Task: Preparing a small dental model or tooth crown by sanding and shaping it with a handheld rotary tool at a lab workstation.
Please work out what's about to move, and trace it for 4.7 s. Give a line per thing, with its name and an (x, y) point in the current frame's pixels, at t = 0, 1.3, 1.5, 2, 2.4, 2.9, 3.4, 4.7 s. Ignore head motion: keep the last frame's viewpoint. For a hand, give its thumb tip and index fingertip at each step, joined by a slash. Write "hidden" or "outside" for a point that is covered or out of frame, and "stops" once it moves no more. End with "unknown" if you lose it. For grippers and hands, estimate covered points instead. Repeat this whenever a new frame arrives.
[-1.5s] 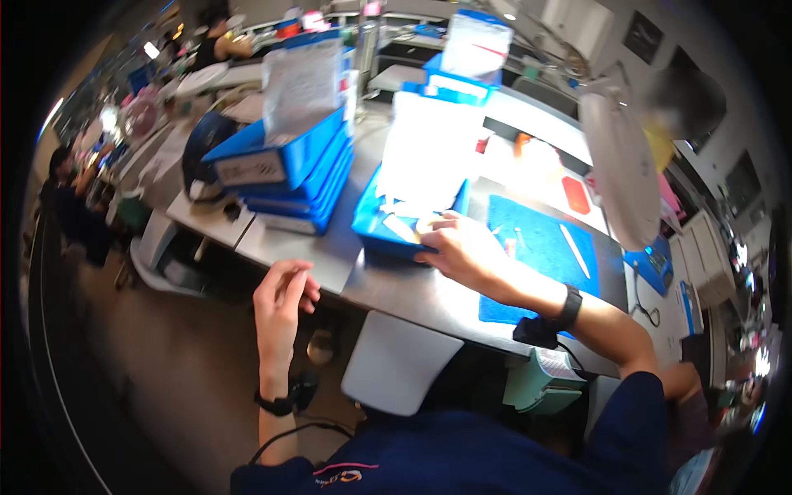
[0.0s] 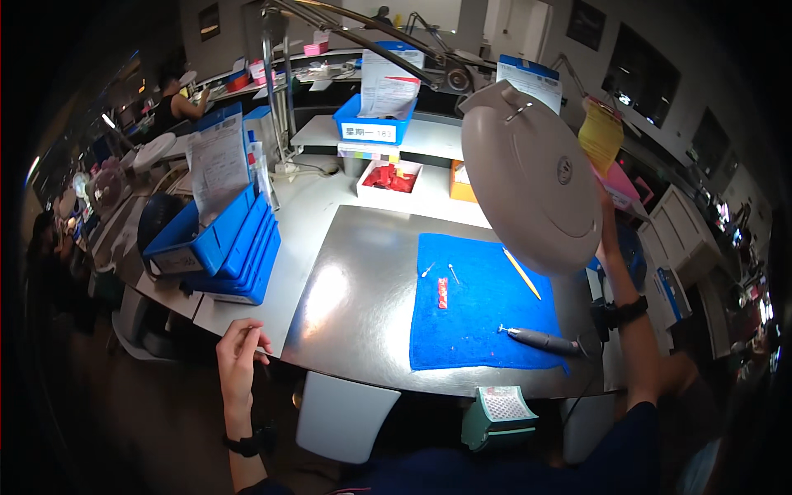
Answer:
left hand: (254, 329)/(261, 327) (262, 349)/(270, 346) (260, 352)/(269, 349) (206, 362)/(221, 350) (216, 437)/(253, 395) (374, 382)/(386, 369) (366, 403)/(381, 386) (484, 490)/(493, 460)
right hand: (581, 180)/(576, 177) (392, 109)/(397, 95) (393, 113)/(399, 92) (385, 201)/(385, 159) (349, 445)/(340, 403) (306, 486)/(312, 463) (312, 485)/(317, 445) (536, 336)/(522, 360)

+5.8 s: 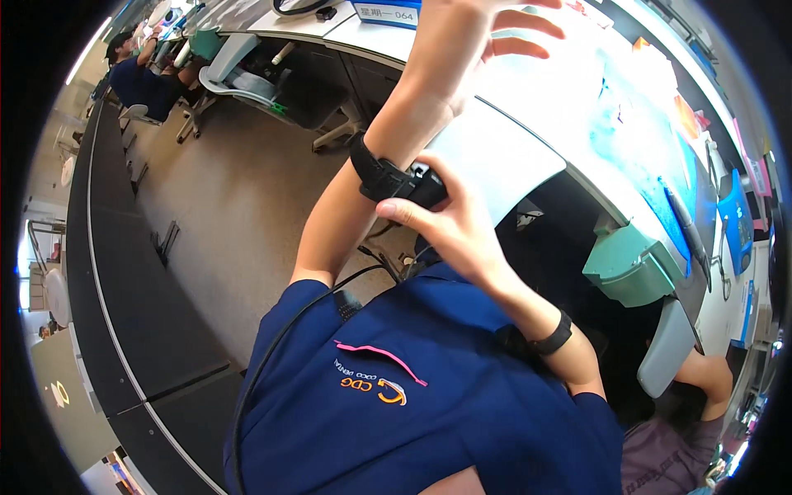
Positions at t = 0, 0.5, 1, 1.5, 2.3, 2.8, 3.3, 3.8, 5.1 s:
blue case tray labeled 086: outside outside outside outside (533, 72) (549, 120) (542, 138) (540, 143) (534, 138)
dental model on white hinged articulator: hidden hidden hidden hidden (575, 66) (573, 100) (561, 108) (560, 112) (548, 126)
left hand: outside (580, 222)/(594, 213) (512, 143)/(532, 134) outside (475, 101)/(445, 45) (511, 158)/(505, 130) (494, 175)/(512, 142) (487, 185)/(514, 146) (494, 190)/(518, 151)
right hand: (380, 208)/(405, 155) (503, 307)/(510, 262) (706, 256)/(696, 261) (715, 203)/(711, 211) (696, 186)/(689, 190) (661, 164)/(662, 159) (585, 110)/(575, 88) (581, 106)/(572, 91) (574, 172)/(565, 147)

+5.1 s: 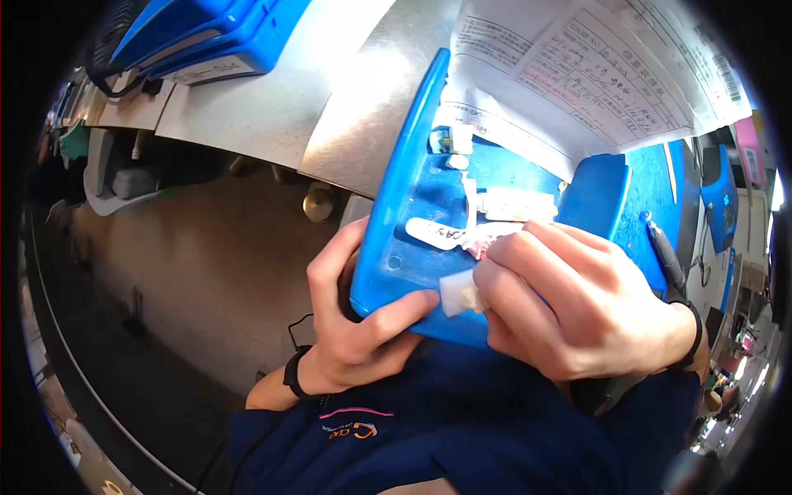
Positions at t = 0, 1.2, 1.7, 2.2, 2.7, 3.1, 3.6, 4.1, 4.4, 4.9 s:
blue case tray labeled 086: (464, 229) (473, 245) (478, 257) (485, 236) (498, 216) (520, 154) stops
dental model on white hinged articulator: (485, 235) (438, 198) (466, 208) (463, 188) (471, 178) (475, 139) stops
small pinned tooth die with crown: hidden hidden (447, 318) (461, 333) (518, 357) (569, 324) (619, 284) (654, 251) (643, 261) hidden
left hand: (419, 306)/(439, 294) (407, 305)/(423, 281) (411, 341)/(391, 267) (459, 337)/(449, 328) (500, 355)/(505, 344) (525, 317)/(520, 289) (603, 341)/(600, 326) (646, 272)/(641, 250) (640, 258)/(635, 241) (637, 270)/(636, 251)
right hand: (523, 299)/(510, 280) (478, 233)/(489, 223) (497, 317)/(487, 296) (585, 202)/(581, 177) (582, 150)/(567, 136) (659, 399)/(659, 394) (694, 323)/(689, 299) (649, 261)/(649, 239) (644, 281)/(648, 262) (669, 270)/(665, 253)

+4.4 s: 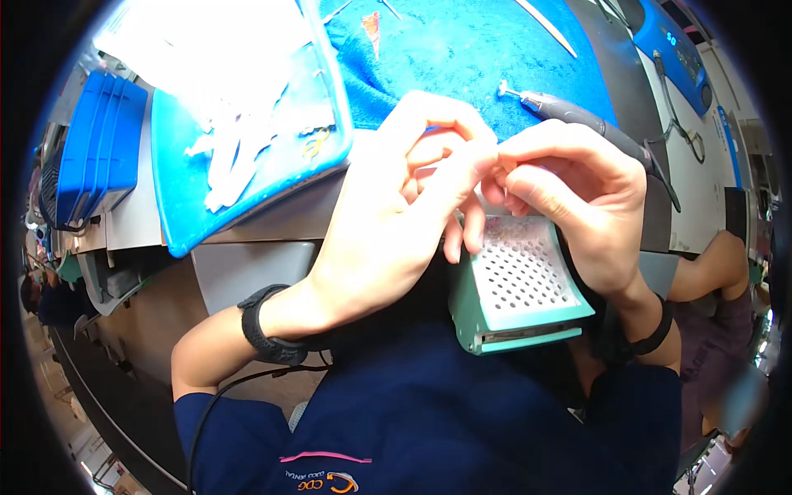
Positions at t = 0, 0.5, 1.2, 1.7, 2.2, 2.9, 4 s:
left hand: (479, 154)/(481, 133) (476, 175)/(483, 147) (479, 401)/(561, 360) (498, 437)/(524, 418) outside/(572, 346) unknown
right hand: (518, 184)/(503, 151) (565, 143)/(540, 121) unknown

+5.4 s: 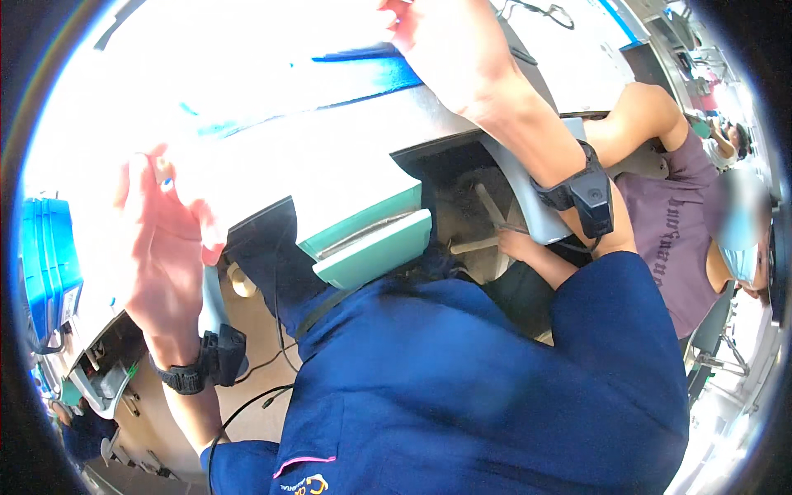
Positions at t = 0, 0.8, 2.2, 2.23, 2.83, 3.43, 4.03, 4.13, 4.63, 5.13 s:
small pinned tooth die with crown: (162, 161) hidden hidden hidden hidden (290, 129) (289, 139) (288, 139) (292, 141) (296, 141)
left hand: (131, 191)/(163, 129) (276, 121)/(303, 117) (256, 131)/(277, 118) (254, 135)/(276, 121) (247, 140)/(257, 104) (275, 156)/(267, 124) (278, 159)/(270, 140) (277, 159)/(270, 140) (277, 160)/(276, 141) (281, 160)/(278, 139)
right hand: outside (386, 83)/(362, 71) (362, 78)/(339, 66) (360, 83)/(336, 69) (340, 88)/(320, 81) (321, 108)/(296, 99) (314, 142)/(291, 124) (315, 145)/(292, 127) (315, 146)/(288, 131) (320, 147)/(294, 132)

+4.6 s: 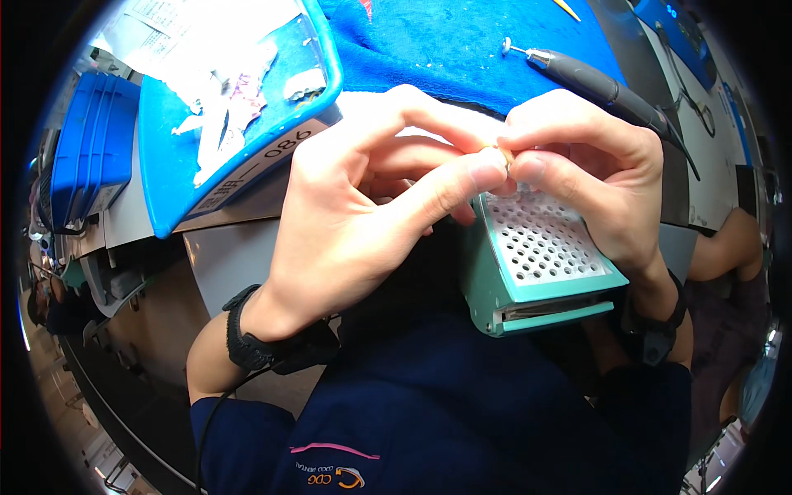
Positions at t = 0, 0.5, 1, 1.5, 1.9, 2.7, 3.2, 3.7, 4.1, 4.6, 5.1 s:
small pinned tooth die with crown: (504, 156) (506, 157) (493, 167) (497, 173) (496, 170) (501, 176) (502, 176) (509, 165) (507, 167) (506, 168) (512, 177)
left hand: (482, 171)/(479, 142) (487, 173)/(481, 141) (481, 201)/(474, 135) (483, 205)/(477, 145) (480, 201)/(473, 148) (472, 206)/(501, 187) (480, 204)/(480, 120) (483, 204)/(484, 139) (483, 203)/(481, 147) (478, 202)/(478, 151) (491, 212)/(494, 136)
right hand: (522, 173)/(504, 142) (523, 177)/(508, 146) (529, 171)/(510, 138) (526, 187)/(508, 155) (525, 180)/(509, 153) (515, 230)/(496, 158) (516, 211)/(501, 151) (529, 192)/(504, 141) (530, 197)/(501, 144) (522, 196)/(499, 160) (526, 201)/(500, 165)

